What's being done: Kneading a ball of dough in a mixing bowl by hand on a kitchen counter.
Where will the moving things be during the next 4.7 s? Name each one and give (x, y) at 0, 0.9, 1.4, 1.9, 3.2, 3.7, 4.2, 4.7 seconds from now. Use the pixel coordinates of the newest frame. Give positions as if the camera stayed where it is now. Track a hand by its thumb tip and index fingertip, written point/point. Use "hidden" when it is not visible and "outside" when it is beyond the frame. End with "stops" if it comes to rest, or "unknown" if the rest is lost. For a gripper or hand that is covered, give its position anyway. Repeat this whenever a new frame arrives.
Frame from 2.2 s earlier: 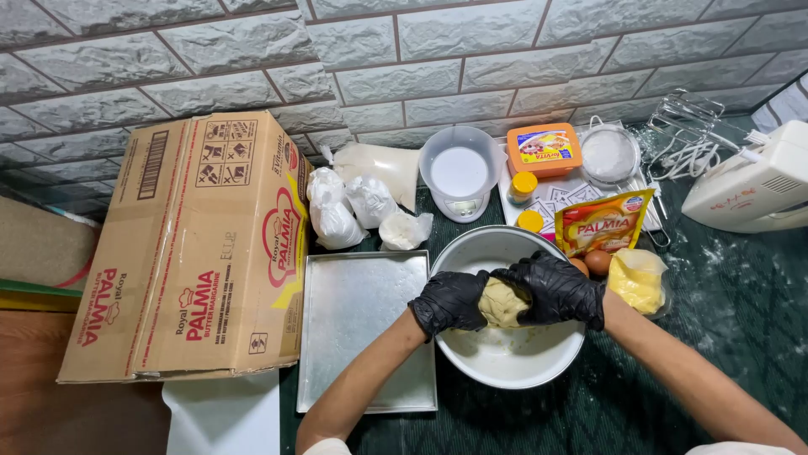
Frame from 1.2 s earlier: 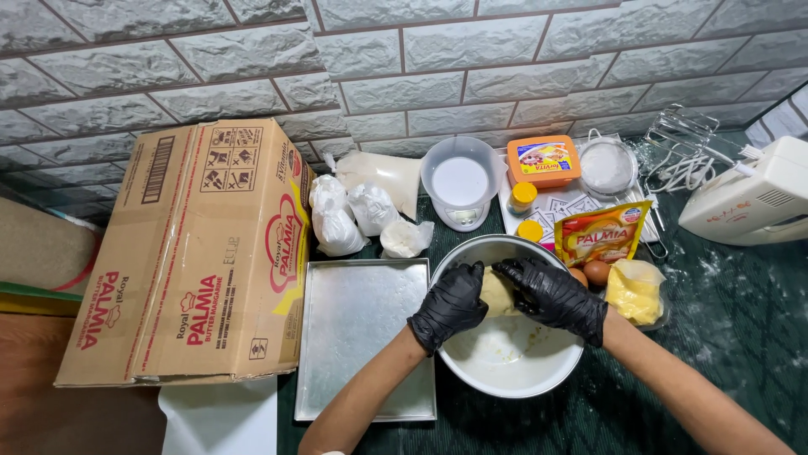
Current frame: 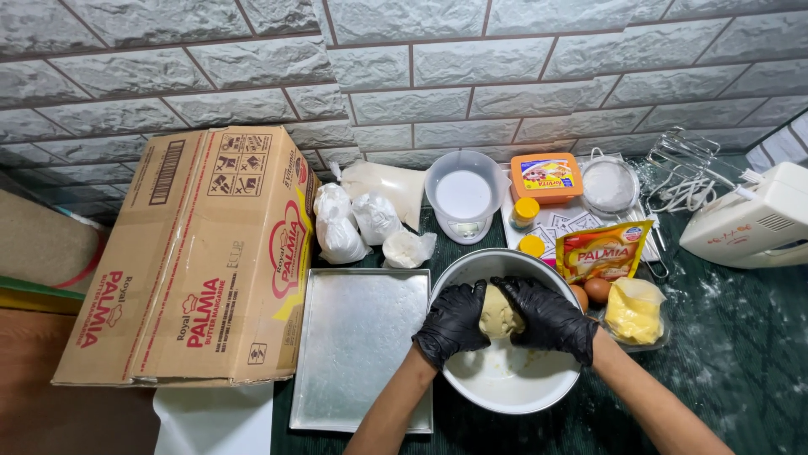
pale yellow dough ball: (499, 313) (495, 315) (500, 323) (496, 316) (500, 331) (496, 323) (495, 315) (496, 327)
left hand: (490, 336)/(484, 279) (489, 337)/(479, 282) (501, 331)/(483, 290) (477, 338)/(478, 285) (490, 335)/(493, 305) (476, 319)/(477, 295) (475, 313)/(474, 286) (475, 350)/(484, 295)
right hand: (508, 342)/(495, 280) (502, 343)/(491, 283) (504, 354)/(492, 296) (508, 343)/(494, 289) (519, 356)/(491, 301) (509, 338)/(502, 293) (512, 344)/(492, 277) (514, 351)/(493, 302)

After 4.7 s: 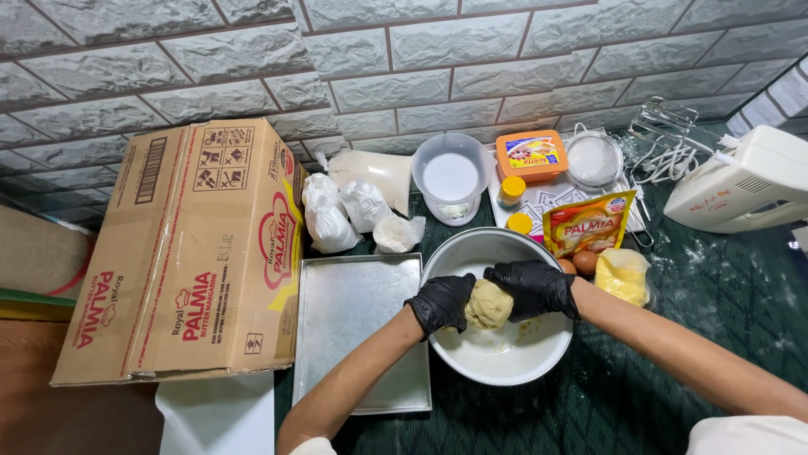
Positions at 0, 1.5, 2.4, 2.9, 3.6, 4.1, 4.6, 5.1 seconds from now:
pale yellow dough ball: (487, 305) (491, 295) (494, 305) (490, 288) (487, 290) (487, 294) (491, 309) (490, 294)
left hand: (468, 328)/(474, 275) (470, 296)/(465, 274) (478, 335)/(471, 277) (475, 325)/(470, 260) (464, 299)/(468, 265) (486, 268)/(464, 282) (467, 328)/(474, 279) (461, 290)/(460, 274)
right hand: (506, 327)/(483, 281) (517, 320)/(487, 265) (519, 331)/(486, 270) (505, 319)/(490, 280) (508, 309)/(490, 269) (509, 317)/(488, 263) (500, 324)/(484, 270) (519, 323)/(492, 265)

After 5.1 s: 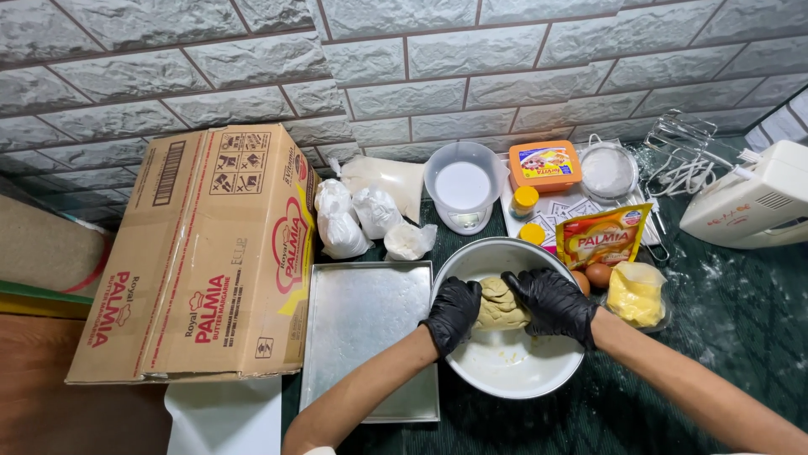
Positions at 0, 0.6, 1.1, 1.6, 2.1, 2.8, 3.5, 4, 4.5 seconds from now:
pale yellow dough ball: (500, 305) (497, 300) (503, 319) (498, 302) (505, 324) (504, 328) (499, 302) stops
left hand: (471, 299)/(470, 284) (478, 299)/(479, 274) (486, 347)/(483, 291) (484, 299)/(481, 274) (500, 341)/(485, 298) (491, 336)/(489, 305) (488, 308)/(476, 273) (494, 279)/(478, 285) (484, 330)/(480, 272)
right hand: (529, 334)/(503, 275) (515, 342)/(499, 285) (524, 348)/(493, 285) (512, 341)/(496, 280) (515, 352)/(492, 291) (514, 349)/(489, 296) (512, 333)/(499, 273) (507, 338)/(493, 276) (509, 332)/(493, 279)

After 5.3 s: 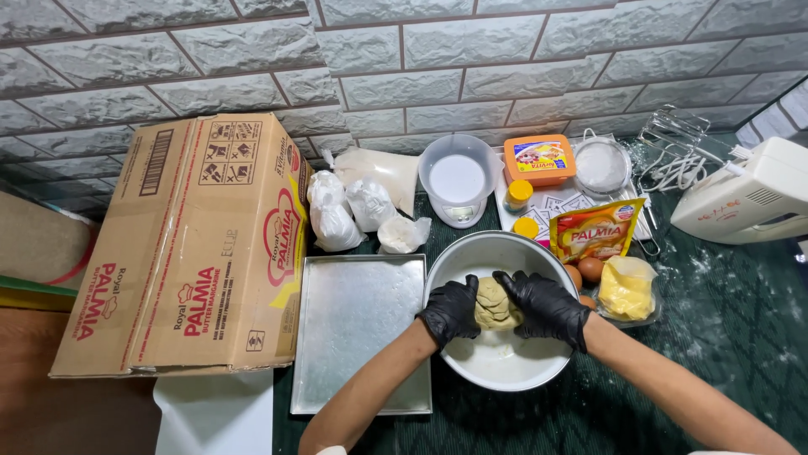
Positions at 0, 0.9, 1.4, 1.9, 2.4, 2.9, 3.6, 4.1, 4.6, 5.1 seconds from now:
pale yellow dough ball: (495, 305) (491, 295) (494, 305) (493, 299) (500, 313) (498, 300) (496, 293) (501, 313) (494, 296) (496, 325)
left hand: (481, 332)/(472, 275) (477, 328)/(472, 268) (478, 343)/(470, 278) (473, 318)/(474, 270) (473, 332)/(476, 289) (478, 300)/(487, 266) (480, 321)/(480, 263) (489, 319)/(483, 280) (480, 298)/(472, 268) (468, 348)/(486, 285)
right hand: (517, 341)/(494, 272) (512, 321)/(496, 267) (515, 328)/(485, 275) (513, 324)/(502, 273) (523, 342)/(501, 290) (518, 329)/(501, 273) (516, 321)/(499, 269) (518, 337)/(495, 286) (519, 323)/(496, 267) (523, 342)/(492, 288)

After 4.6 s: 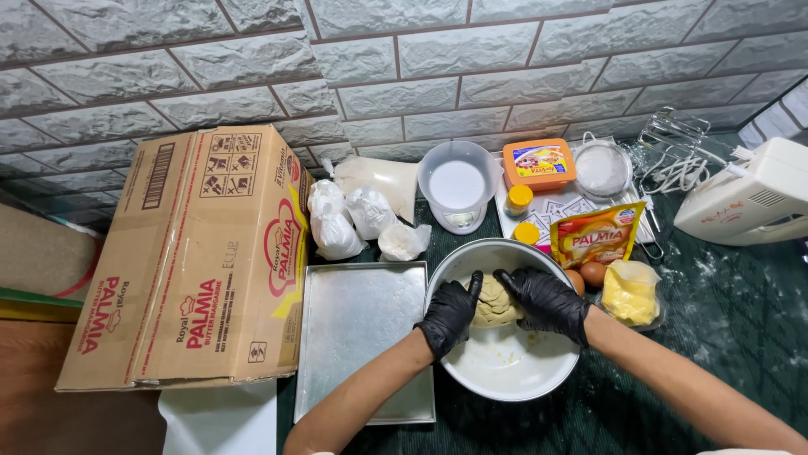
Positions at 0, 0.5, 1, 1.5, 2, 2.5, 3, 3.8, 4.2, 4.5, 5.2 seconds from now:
pale yellow dough ball: (494, 301) (496, 331) (494, 308) (498, 324) (494, 305) (498, 320) (497, 308) (491, 301) (492, 314) stops
left hand: (480, 303)/(471, 273) (468, 354)/(485, 291) (478, 332)/(477, 279) (478, 347)/(482, 293) (478, 302)/(480, 273) (482, 343)/(482, 291) (485, 336)/(482, 278) (469, 294)/(473, 271) (474, 348)/(474, 286) (475, 332)/(475, 280) (475, 340)/(474, 280)
right hand: (520, 329)/(496, 272) (523, 347)/(491, 293) (515, 325)/(502, 279) (520, 345)/(506, 305) (515, 329)/(493, 274) (522, 345)/(497, 297) (510, 333)/(495, 282) (510, 333)/(492, 268) (501, 329)/(481, 289) (503, 327)/(488, 279) (519, 330)/(489, 281)

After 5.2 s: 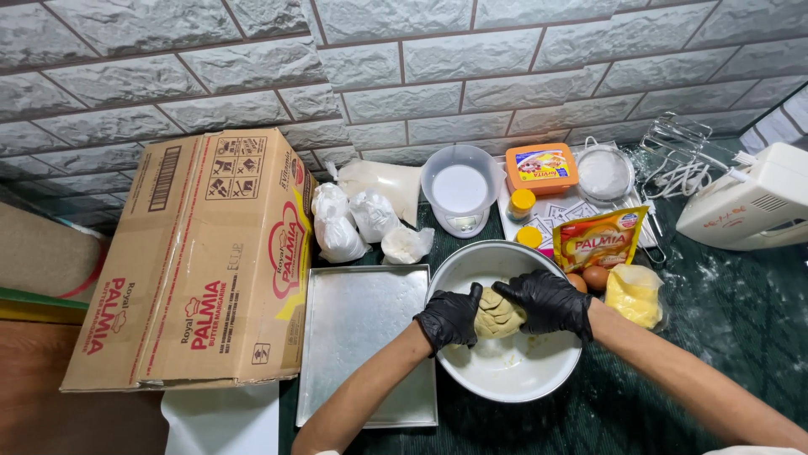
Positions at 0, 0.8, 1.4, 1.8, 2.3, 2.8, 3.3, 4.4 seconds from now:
pale yellow dough ball: (497, 313) (499, 312) (497, 314) (496, 307) (494, 307) (500, 320) (490, 295) (493, 306)
left hand: (478, 343)/(477, 283) (476, 346)/(476, 285) (479, 331)/(481, 280) (481, 318)/(477, 274) (486, 319)/(479, 281) (489, 334)/(482, 291) (487, 326)/(480, 263) (483, 326)/(478, 278)

